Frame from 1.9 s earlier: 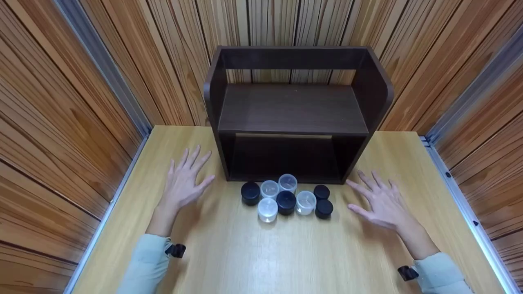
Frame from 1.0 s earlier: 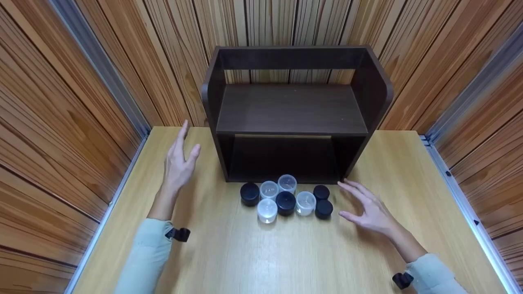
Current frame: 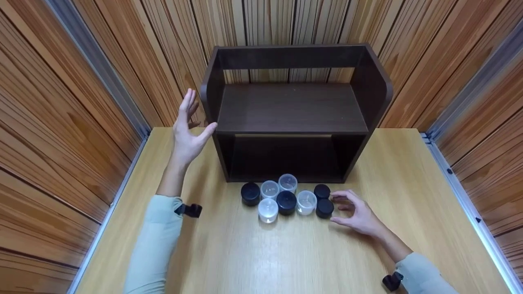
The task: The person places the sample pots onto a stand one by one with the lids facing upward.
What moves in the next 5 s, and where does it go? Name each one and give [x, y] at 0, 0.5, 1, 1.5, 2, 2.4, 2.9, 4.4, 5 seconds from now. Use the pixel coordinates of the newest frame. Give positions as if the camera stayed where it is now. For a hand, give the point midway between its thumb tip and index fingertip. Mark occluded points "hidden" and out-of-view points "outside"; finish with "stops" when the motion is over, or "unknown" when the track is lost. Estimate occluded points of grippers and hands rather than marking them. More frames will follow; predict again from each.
black sample pot: [324, 209] [324, 209] [324, 208] [324, 208] [326, 207] [332, 201] [337, 189] [334, 159] [323, 140]
left hand: [206, 108] [211, 103] [214, 102] [213, 102] [213, 102] [213, 101] [214, 102] [217, 109] [216, 110]
right hand: [335, 208] [331, 208] [328, 210] [328, 209] [331, 208] [336, 202] [342, 191] [339, 162] [326, 143]

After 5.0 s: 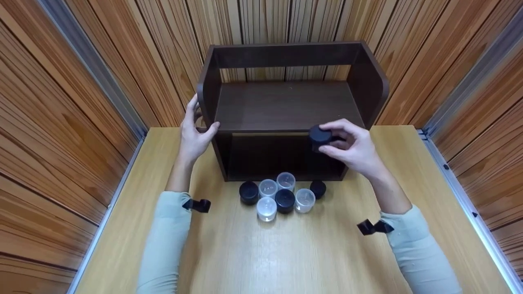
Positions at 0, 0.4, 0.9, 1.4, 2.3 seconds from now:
black sample pot: [320, 138] [302, 124] [278, 112] [268, 96] [256, 87]
right hand: [323, 140] [306, 125] [283, 111] [271, 94] [259, 86]

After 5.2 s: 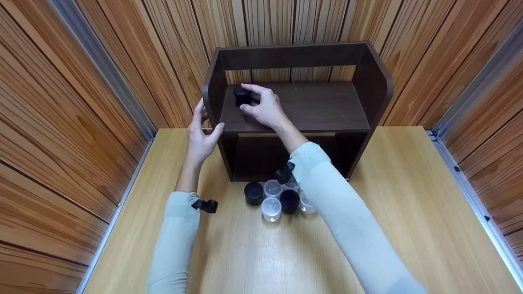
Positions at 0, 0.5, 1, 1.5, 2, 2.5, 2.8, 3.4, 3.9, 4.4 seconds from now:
right hand: [245, 96] [250, 97] [263, 101] [277, 108] [293, 114] [309, 133] [322, 142] [331, 165] [332, 172] [331, 181]

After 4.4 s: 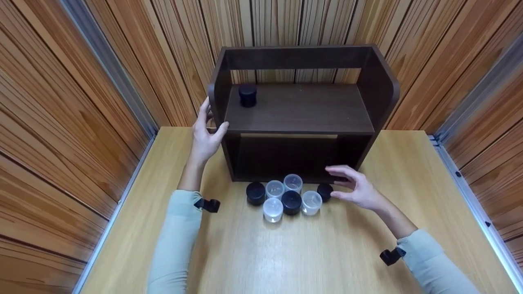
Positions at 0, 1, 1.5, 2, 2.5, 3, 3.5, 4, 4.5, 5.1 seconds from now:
black sample pot: [324, 192] [324, 192] [324, 192] [325, 192] [324, 192] [327, 189] [333, 179] [331, 170] [328, 163] [320, 143]
right hand: [334, 183] [329, 192] [328, 193] [328, 194] [328, 194] [331, 190] [337, 180] [336, 172] [335, 165] [325, 145]

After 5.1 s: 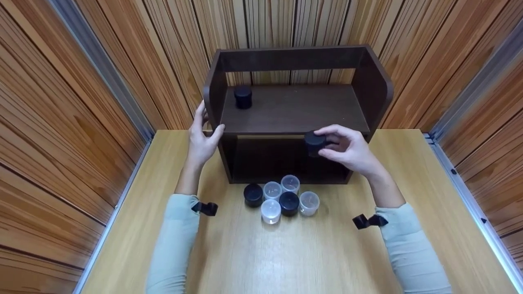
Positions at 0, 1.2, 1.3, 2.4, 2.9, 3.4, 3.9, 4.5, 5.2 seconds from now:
black sample pot: [315, 144] [278, 117] [276, 116] [246, 108] [244, 112] stops
right hand: [321, 145] [284, 118] [282, 117] [251, 109] [250, 113] [248, 114] [247, 114] [248, 114] [257, 115]

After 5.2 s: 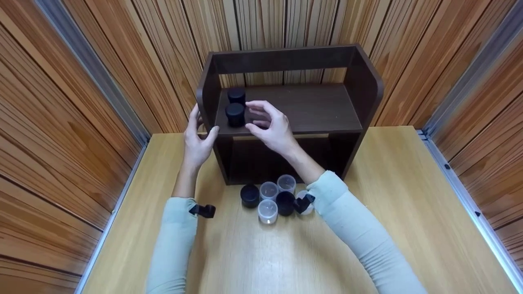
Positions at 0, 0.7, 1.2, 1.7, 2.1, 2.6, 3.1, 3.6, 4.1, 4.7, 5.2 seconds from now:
right hand: [250, 116] [260, 132] [269, 143] [274, 156] [278, 169] [284, 185] [289, 205] [292, 210] [291, 211] [290, 207] [287, 209]

